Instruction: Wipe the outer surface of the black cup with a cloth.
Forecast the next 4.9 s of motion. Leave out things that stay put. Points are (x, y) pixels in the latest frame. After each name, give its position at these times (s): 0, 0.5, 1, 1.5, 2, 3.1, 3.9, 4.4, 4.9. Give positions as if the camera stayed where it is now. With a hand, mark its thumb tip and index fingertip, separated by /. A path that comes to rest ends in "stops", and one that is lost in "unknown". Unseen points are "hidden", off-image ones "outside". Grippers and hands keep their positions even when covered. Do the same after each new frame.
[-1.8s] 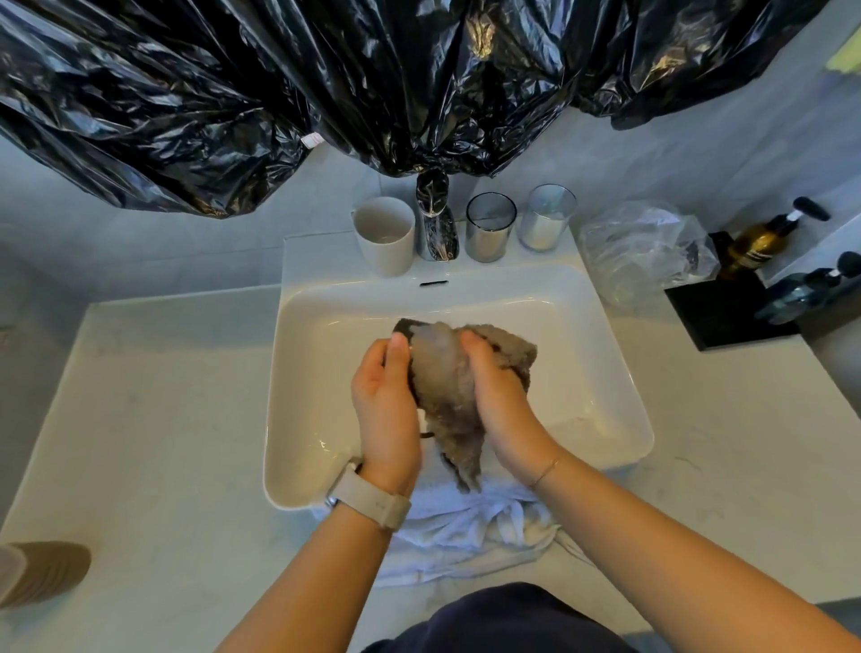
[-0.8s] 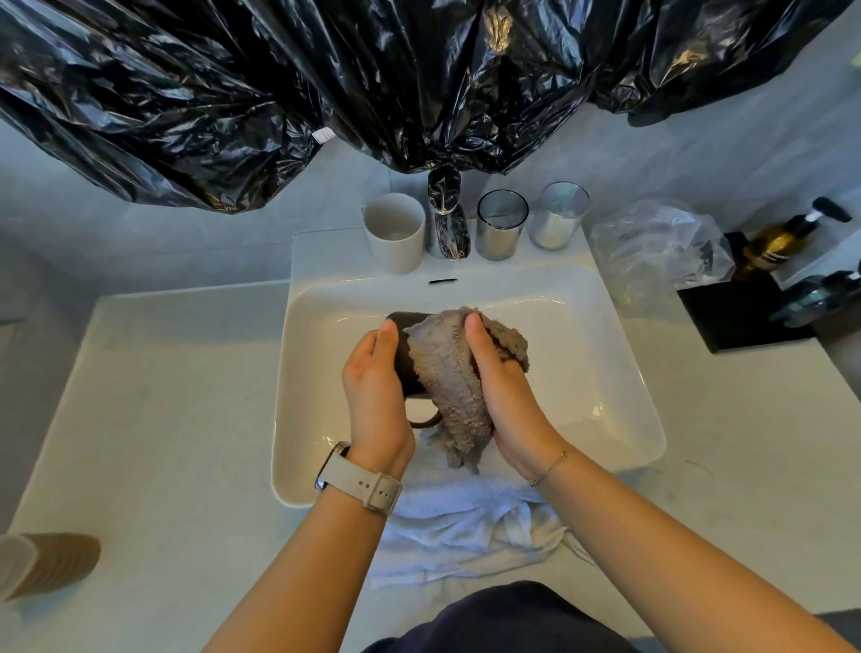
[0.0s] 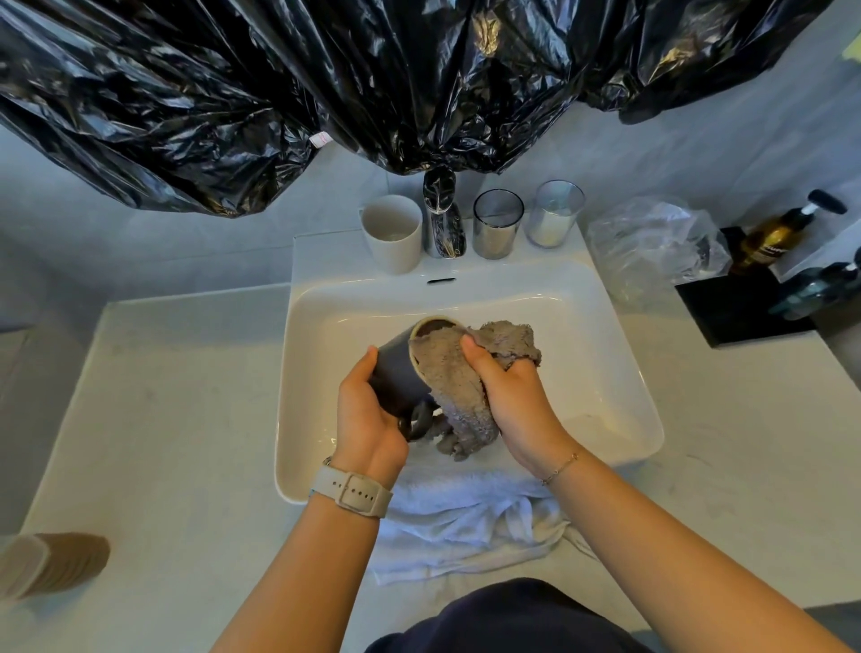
black mug: (410, 369) (449, 356) (449, 358) (427, 340) (425, 360) (412, 369) (398, 408) (415, 381) (406, 382)
grey-brown cloth: (468, 377) (494, 364) (500, 362) (486, 393) (477, 401) (482, 386) (449, 362) (463, 388) (457, 402)
left hand: (379, 344)/(403, 340) (415, 358)/(460, 357) (426, 370)/(450, 357) (390, 350)/(407, 335) (405, 366)/(404, 348) (438, 407)/(411, 317) (430, 381)/(441, 352) (397, 364)/(405, 371) (381, 361)/(380, 366)
right hand: (461, 338)/(449, 344) (464, 359)/(464, 329) (482, 328)/(460, 346) (470, 358)/(462, 353) (467, 377)/(450, 371) (468, 349)/(447, 341) (427, 410)/(413, 375) (430, 347)/(425, 365) (424, 388)/(426, 393)

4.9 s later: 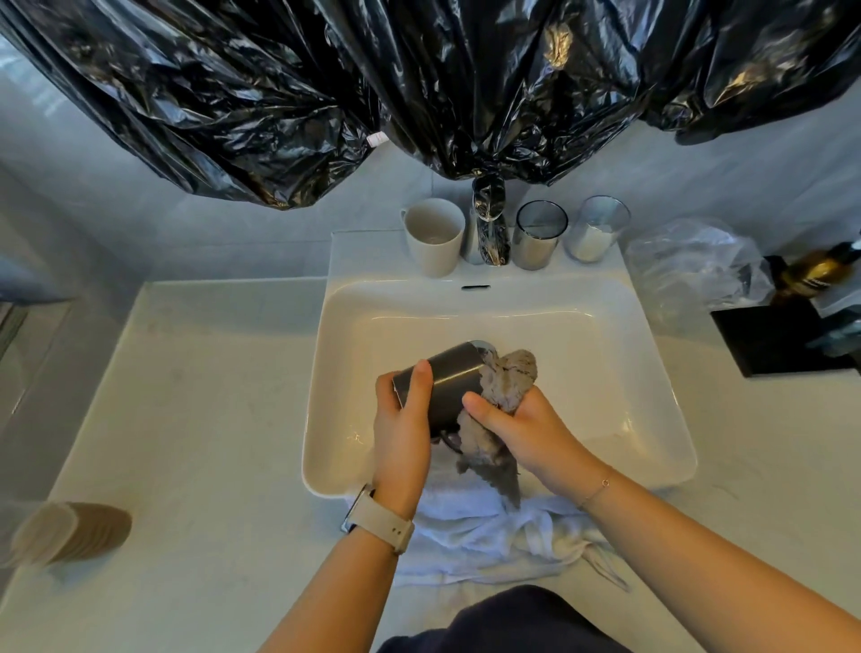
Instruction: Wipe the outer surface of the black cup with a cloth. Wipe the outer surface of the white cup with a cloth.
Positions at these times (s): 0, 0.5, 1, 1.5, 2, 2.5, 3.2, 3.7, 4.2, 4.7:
black mug: (444, 386) (444, 400) (443, 404) (311, 407) (249, 430) (256, 442) stops
white mug: (435, 236) (435, 236) (435, 236) (435, 236) (435, 236) (435, 236) (435, 236) (432, 240) (443, 330) (427, 350)
grey-brown cloth: (495, 411) (483, 434) (492, 370) (464, 370) (429, 406) (439, 389) (541, 373) (546, 334) (561, 352) (576, 373)
left hand: (422, 364)/(418, 367) (422, 364)/(432, 379) (451, 411)/(422, 390) (323, 412)/(297, 370) (290, 445)/(221, 420) (286, 462)/(213, 435) (441, 268)/(404, 227) (460, 260)/(414, 217) (456, 368)/(451, 301) (422, 383)/(425, 334)
right hand: (463, 394)/(463, 399) (441, 416)/(444, 424) (463, 335)/(469, 382) (427, 320)/(437, 362) (432, 453)/(432, 434) (434, 409)/(419, 384) (527, 383)/(520, 355) (538, 332)/(534, 319) (564, 335)/(552, 321) (575, 355)/(561, 337)

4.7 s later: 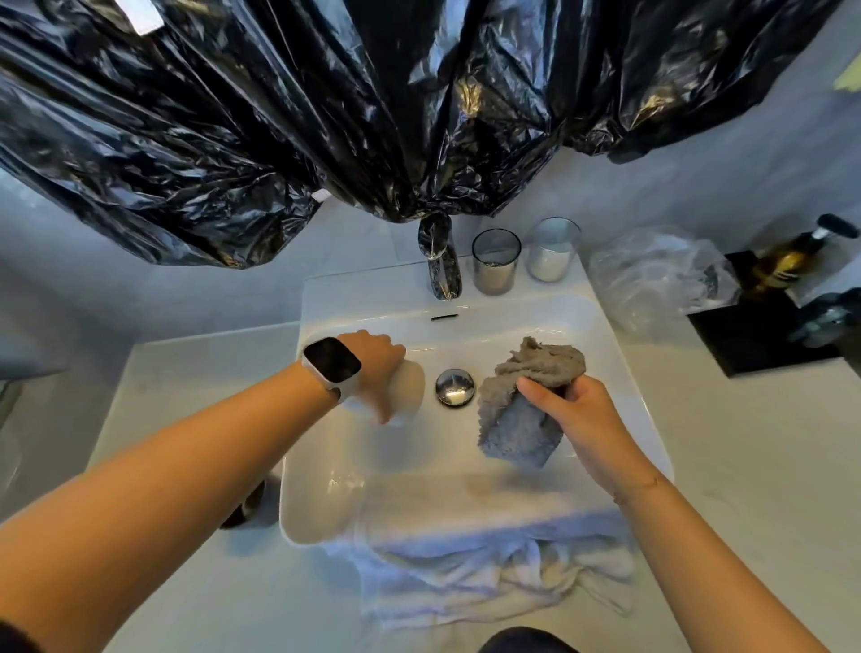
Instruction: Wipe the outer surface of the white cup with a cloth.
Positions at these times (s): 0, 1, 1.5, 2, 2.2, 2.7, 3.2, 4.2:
white mug: (394, 388) (443, 402) (414, 389) (424, 414) (417, 386) (437, 389) (424, 394) (396, 404)
grey-brown cloth: (527, 400) (453, 436) (458, 416) (454, 424) (445, 403) (453, 405) (449, 416) (440, 425)
left hand: (390, 421)/(392, 371) (411, 363)/(424, 385) (405, 357)/(420, 378) (415, 402)/(446, 409) (381, 340)/(443, 362) (410, 360)/(447, 382) (417, 379)/(448, 399) (394, 381)/(420, 383)
right hand: (523, 383)/(512, 365) (417, 454)/(426, 406) (431, 373)/(417, 377) (411, 452)/(413, 415) (402, 415)/(406, 381) (410, 438)/(409, 411) (418, 411)/(418, 411) (419, 391)/(404, 400)

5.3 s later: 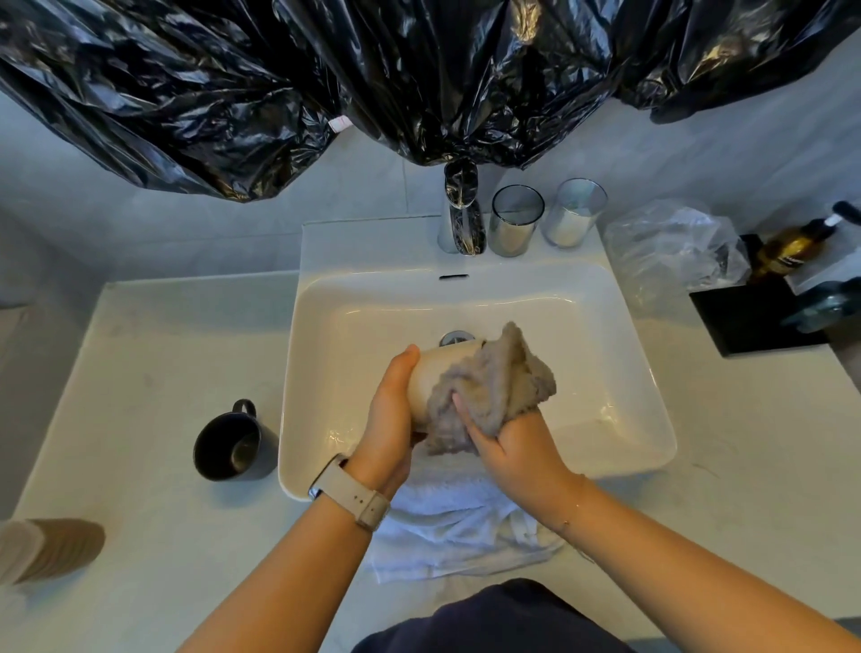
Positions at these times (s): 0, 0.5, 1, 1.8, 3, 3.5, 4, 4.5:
white mug: (444, 377) (460, 366) (436, 362) (434, 377) (469, 386) (476, 393) (485, 405) (461, 384)
grey-brown cloth: (494, 388) (558, 373) (528, 393) (506, 392) (516, 438) (529, 359) (531, 409) (505, 374)
left hand: (413, 348)/(446, 362) (449, 361)/(493, 375) (439, 377)/(473, 372) (444, 347)/(440, 342) (439, 371)/(444, 362) (496, 384)/(475, 388) (500, 385)/(492, 388) (475, 364)/(471, 373)
right hand: (450, 396)/(439, 380) (533, 371)/(526, 349) (538, 363)/(496, 344) (494, 345)/(474, 339) (516, 371)/(504, 379) (495, 352)/(516, 406) (528, 388)/(512, 409) (485, 354)/(481, 405)

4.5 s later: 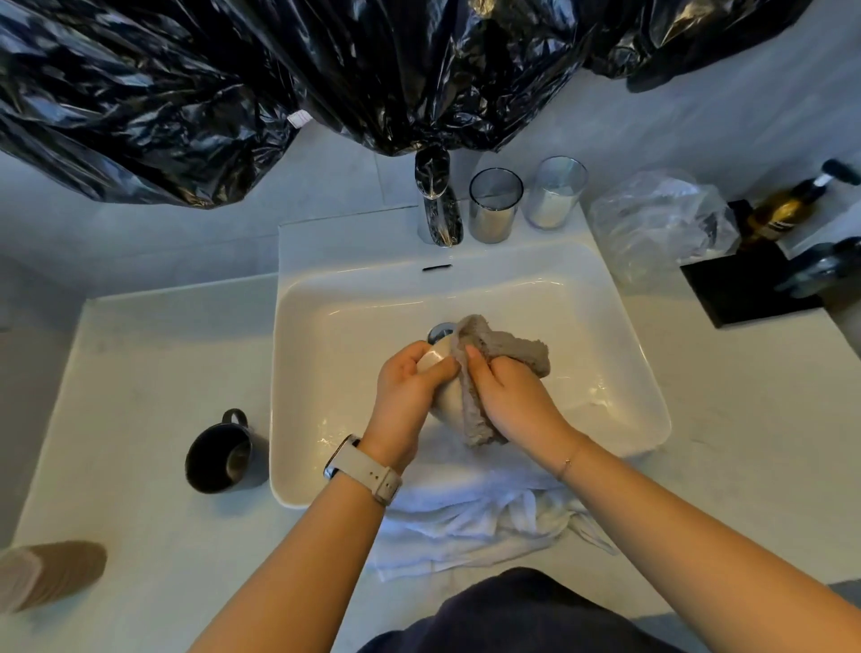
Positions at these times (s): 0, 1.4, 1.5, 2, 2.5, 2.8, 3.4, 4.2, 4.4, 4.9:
white mug: (445, 381) (453, 345) (437, 351) (447, 349) (453, 355) (424, 369) (419, 371) (426, 358) (418, 350) (469, 344)
grey-brown cloth: (490, 366) (497, 351) (500, 338) (504, 360) (507, 380) (486, 354) (464, 369) (468, 374) (484, 345) (523, 358)
left hand: (459, 359)/(453, 368) (456, 334)/(450, 358) (442, 333)/(437, 336) (470, 347)/(453, 386) (440, 338)/(433, 360) (423, 356)/(428, 354) (433, 364)/(429, 390) (447, 363)/(435, 395) (422, 338)/(429, 340) (487, 343)/(489, 346)
right hand: (468, 348)/(468, 400) (487, 321)/(465, 332) (472, 336)/(473, 326) (507, 331)/(470, 349) (483, 374)/(479, 375) (457, 351)/(459, 359) (448, 328)/(421, 352) (466, 335)/(438, 347) (448, 342)/(453, 335) (527, 336)/(492, 342)

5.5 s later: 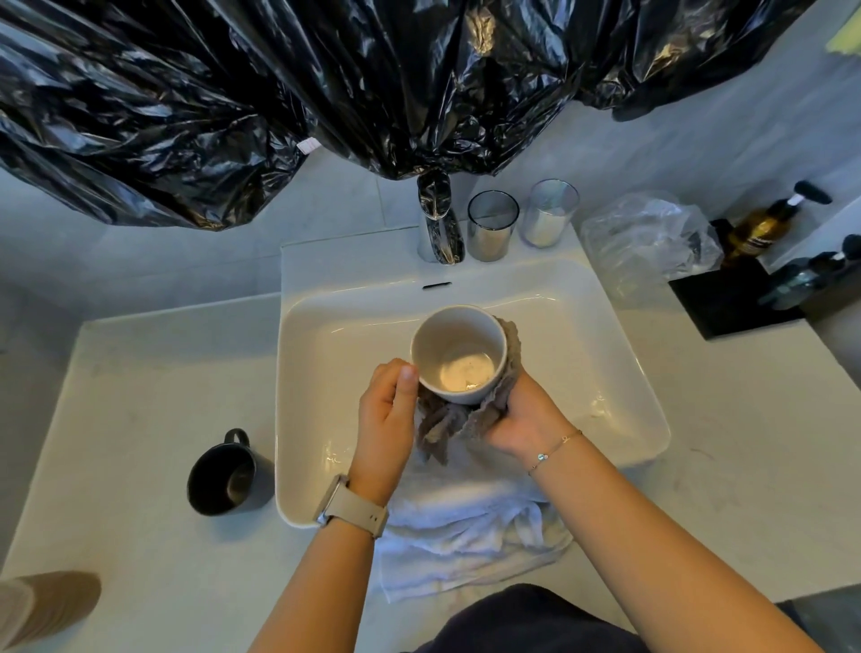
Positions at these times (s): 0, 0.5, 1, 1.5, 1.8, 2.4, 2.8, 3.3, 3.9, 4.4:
white mug: (460, 355) (449, 371) (444, 415) (456, 436) (450, 414) (476, 392) (461, 395) (480, 412) (484, 410) (467, 407)
grey-brown cloth: (471, 408) (538, 382) (479, 387) (493, 401) (488, 416) (536, 340) (505, 339) (460, 347) (526, 403) (507, 417)
left hand: (411, 363)/(417, 396) (398, 368)/(403, 410) (431, 386)/(422, 430) (445, 389)/(430, 428) (440, 395)/(442, 435) (429, 369)/(420, 408) (429, 372)/(412, 418) (444, 377)/(437, 423) (475, 377)/(477, 426) (452, 373)/(451, 427)
right hand: (490, 329)/(446, 346) (513, 383)/(509, 377) (511, 432)/(500, 438) (463, 491)/(484, 464) (435, 455)/(459, 460) (483, 340)/(505, 362) (507, 380)/(521, 378) (462, 364)/(486, 357) (492, 386)/(518, 399) (479, 396)/(483, 391)

